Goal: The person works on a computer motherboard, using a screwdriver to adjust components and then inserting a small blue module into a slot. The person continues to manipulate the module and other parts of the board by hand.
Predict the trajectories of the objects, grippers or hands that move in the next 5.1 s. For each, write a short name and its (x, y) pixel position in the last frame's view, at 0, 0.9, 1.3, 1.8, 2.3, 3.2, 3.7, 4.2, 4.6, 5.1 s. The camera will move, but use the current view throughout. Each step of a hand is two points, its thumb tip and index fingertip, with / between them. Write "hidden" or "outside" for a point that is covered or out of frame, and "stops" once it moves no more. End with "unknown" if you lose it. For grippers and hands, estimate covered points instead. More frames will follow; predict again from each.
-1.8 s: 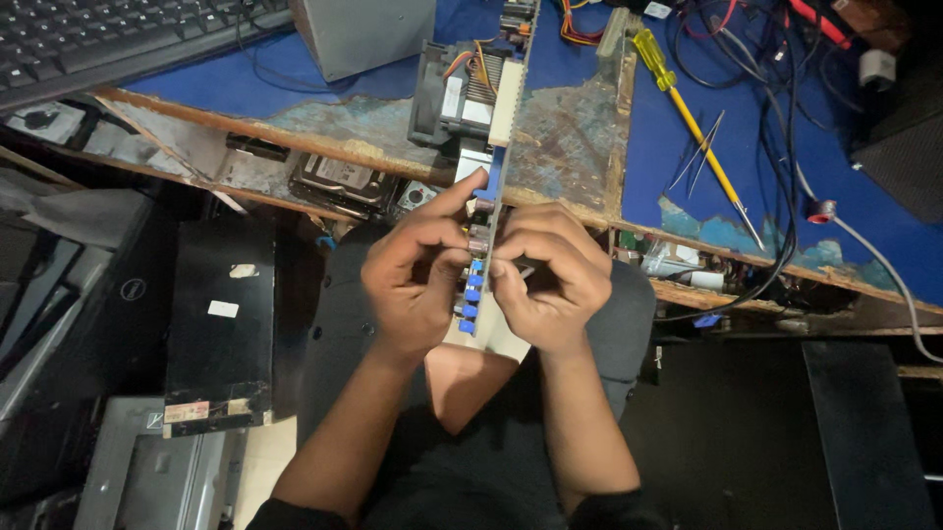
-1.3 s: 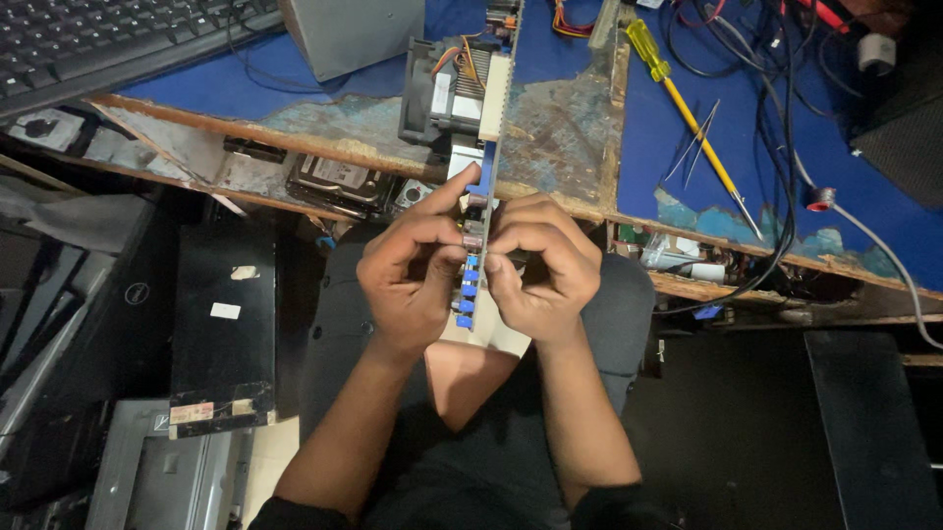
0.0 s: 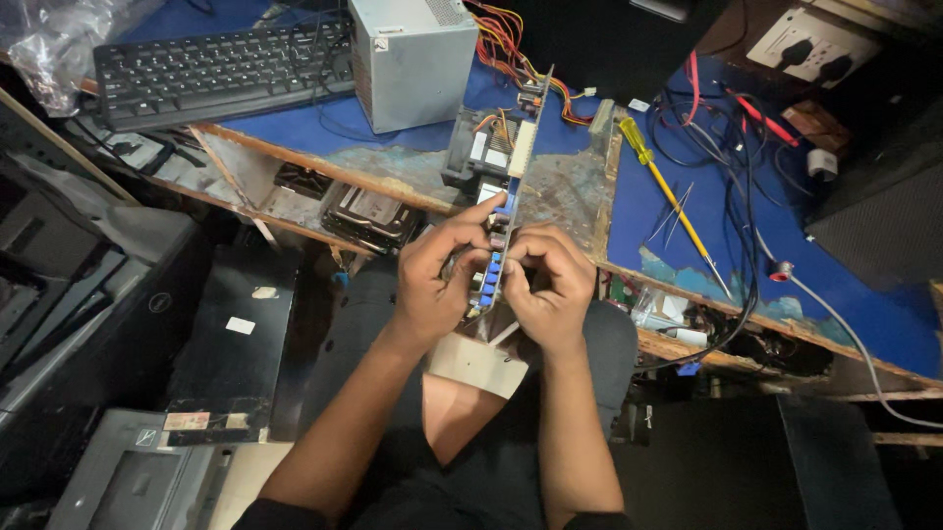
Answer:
right hand: (505, 254)/(515, 252) (501, 256)/(512, 248) (501, 256)/(510, 249) (502, 256)/(510, 250) (505, 254)/(514, 248) (503, 260)/(536, 249) (505, 258)/(546, 258) (502, 260)/(546, 260) (503, 260)/(554, 266) (505, 259)/(554, 267)

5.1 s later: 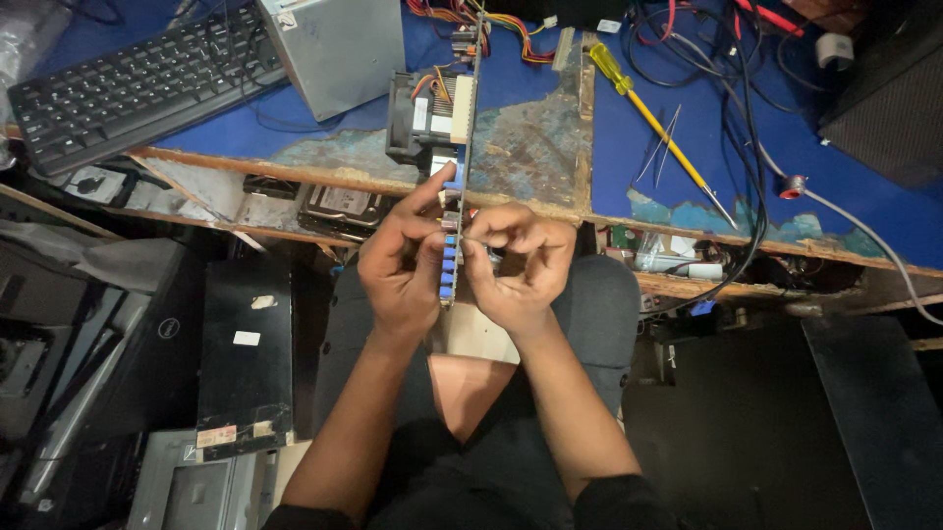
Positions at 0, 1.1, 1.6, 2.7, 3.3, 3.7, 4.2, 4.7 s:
right hand: (469, 239)/(521, 239) (471, 243)/(520, 239) (472, 243)/(519, 240) (469, 239)/(507, 240) (469, 240)/(505, 236) (467, 239)/(500, 237) (466, 241)/(499, 239) (477, 238)/(520, 226)

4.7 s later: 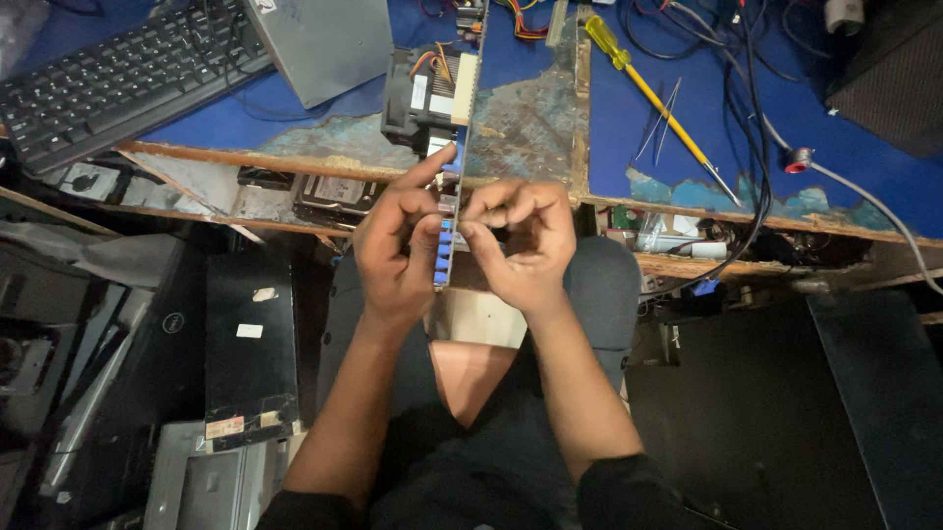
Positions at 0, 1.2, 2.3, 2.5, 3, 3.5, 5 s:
computer motherboard with cooling fan: (458, 127) (435, 132) stops
left hand: (439, 212)/(434, 216) (402, 214)/(410, 223) (414, 224)/(415, 227) (415, 223)/(416, 226) (415, 223)/(418, 224) stops
right hand: (470, 224)/(513, 211) (443, 231)/(488, 222) (449, 231)/(502, 220) (449, 230)/(502, 223) (450, 229)/(503, 224) (449, 230)/(501, 225) (437, 231)/(491, 236)

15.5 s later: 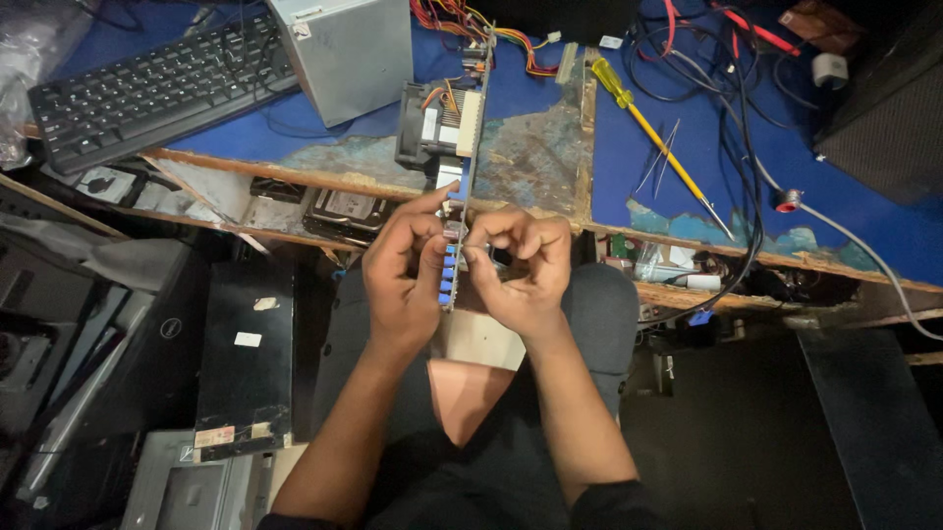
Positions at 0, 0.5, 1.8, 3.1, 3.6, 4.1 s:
computer motherboard with cooling fan: (461, 160) (459, 161) (470, 159) (501, 162) (501, 163) (471, 169)
left hand: (445, 232)/(442, 240) (442, 230)/(442, 238) (441, 227)/(447, 230) (474, 232)/(470, 236) (467, 229)/(474, 233) (451, 255)/(452, 243)
right hand: (471, 249)/(521, 247) (466, 251)/(519, 247) (469, 244)/(480, 234) (488, 247)/(505, 238) (490, 249)/(502, 241) (474, 255)/(483, 246)

